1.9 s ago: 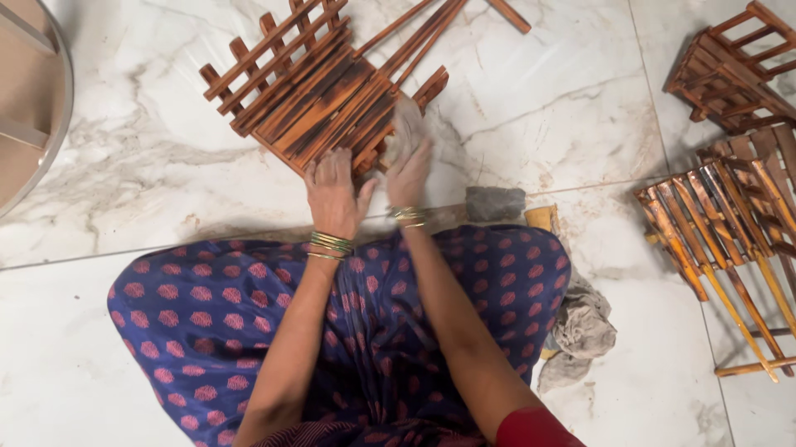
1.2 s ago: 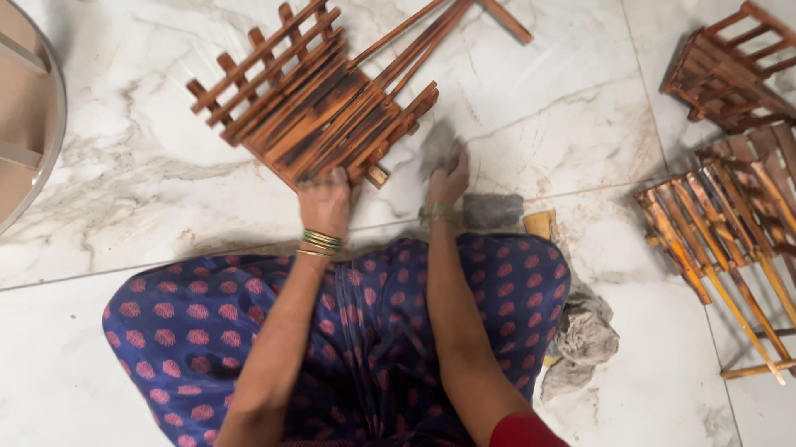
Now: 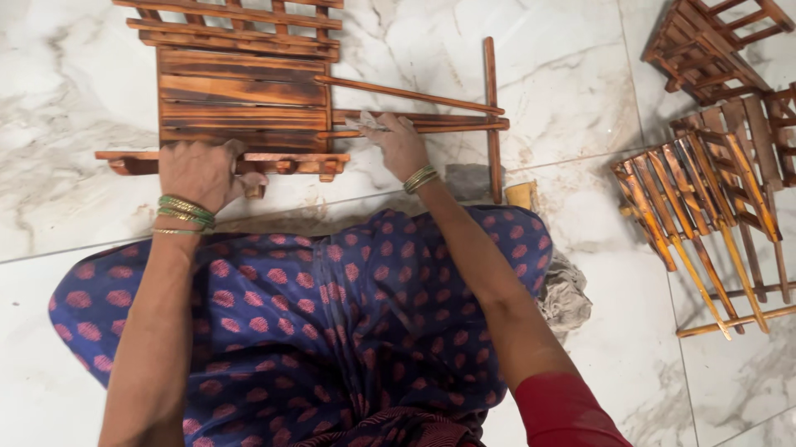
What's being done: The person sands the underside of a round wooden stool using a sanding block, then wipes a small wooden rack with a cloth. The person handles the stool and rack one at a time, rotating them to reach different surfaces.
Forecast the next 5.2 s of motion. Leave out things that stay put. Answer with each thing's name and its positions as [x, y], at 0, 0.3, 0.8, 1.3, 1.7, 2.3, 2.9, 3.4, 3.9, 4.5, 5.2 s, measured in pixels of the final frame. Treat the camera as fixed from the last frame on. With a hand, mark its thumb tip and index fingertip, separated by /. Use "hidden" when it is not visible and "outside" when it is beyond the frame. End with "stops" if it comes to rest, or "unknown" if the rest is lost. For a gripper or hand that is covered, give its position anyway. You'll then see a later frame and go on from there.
small slatted wooden cart-shaped rack: [249, 99] [251, 100] [248, 101] [250, 101] [249, 103] [240, 116] [229, 114] [260, 114] [279, 114] [275, 118] [278, 111]
grey wiping cloth: [371, 124] [489, 121] [342, 125] [447, 101] [345, 94] [487, 120] [492, 111] [470, 97] [235, 140] [225, 104] [442, 157]
left hand: [266, 180]/[239, 154] [263, 177]/[239, 160] [263, 179]/[239, 162] [263, 182]/[244, 165] [261, 182]/[240, 167] [246, 194]/[231, 188] [269, 197]/[233, 198] [276, 187]/[254, 184] [304, 190]/[288, 190] [307, 190]/[296, 192] [316, 177]/[288, 169]
right hand: [388, 143]/[366, 129] [484, 121]/[486, 117] [350, 119]/[347, 121] [462, 99]/[457, 90] [367, 104]/[357, 95] [492, 103]/[501, 104] [495, 105]/[504, 96] [469, 109]/[476, 103] [262, 140]/[249, 140] [253, 104]/[241, 96] [462, 144]/[452, 144]

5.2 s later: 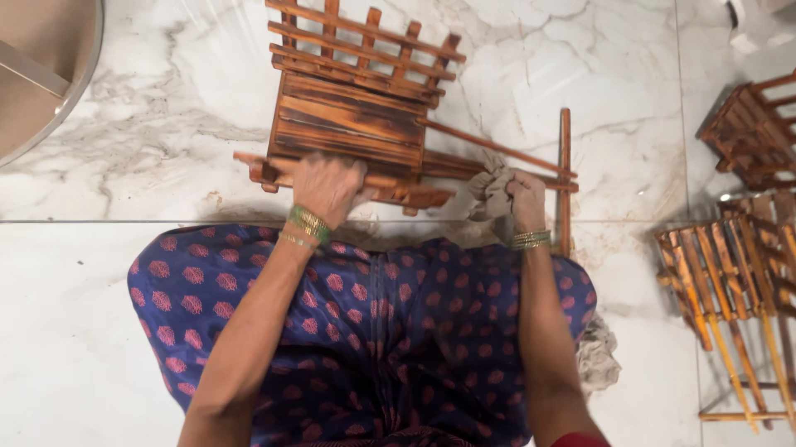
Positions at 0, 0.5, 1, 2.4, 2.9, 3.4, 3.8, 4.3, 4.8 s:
small slatted wooden cart-shaped rack: [354, 124] [399, 160] [395, 151] [321, 118] [326, 124] [320, 122] [313, 125] [349, 122] [369, 118]
grey wiping cloth: [489, 194] [482, 201] [473, 183] [507, 121] [534, 97] [590, 147] [435, 169] [462, 178] [403, 157]
left hand: [374, 191]/[351, 179] [402, 99]/[371, 99] [369, 58]/[313, 13] [228, 146]/[201, 138] [236, 154]/[213, 145] [227, 155]/[208, 151] [224, 154]/[207, 152] [259, 140]/[244, 130] [285, 132]/[271, 121]
right hand: [511, 185]/[501, 184] [503, 195]/[494, 176] [488, 182]/[482, 170] [498, 130]/[496, 121] [529, 95]/[537, 81] [602, 145]/[609, 136] [437, 159]/[445, 151] [453, 174]/[475, 175] [403, 184]/[402, 169]

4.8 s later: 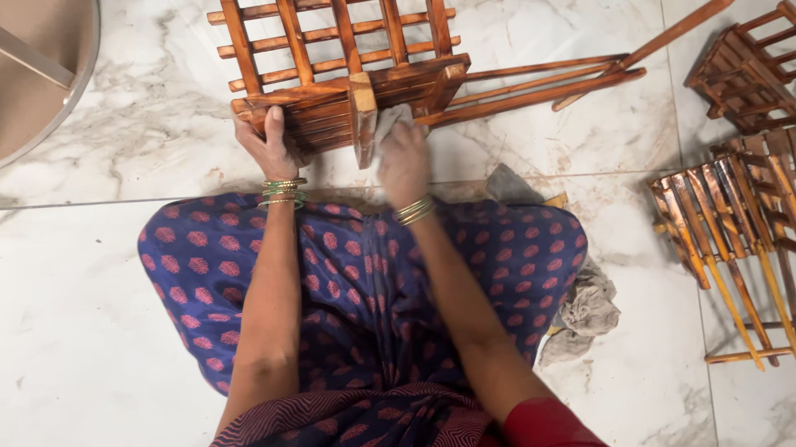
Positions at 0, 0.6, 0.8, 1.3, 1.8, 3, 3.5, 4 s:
small slatted wooden cart-shaped rack: [354, 87] [374, 83] [372, 80] [378, 77] [384, 68] [395, 60] [395, 61] [395, 52]
grey wiping cloth: [393, 127] [438, 93] [396, 132] [379, 130] [408, 114] [404, 90] [355, 192] [403, 76]
left hand: [276, 105]/[262, 97] [308, 141]/[282, 118] [304, 135]/[289, 120] [310, 134]/[290, 118] [314, 120]/[294, 106] [325, 118]/[305, 96] stops
right hand: [395, 153]/[393, 139] [421, 127]/[424, 117] [384, 146]/[401, 123] [381, 156]/[385, 134] [407, 149]/[409, 128] [369, 124]/[381, 112] [358, 187]/[354, 174] [381, 118]/[383, 112]

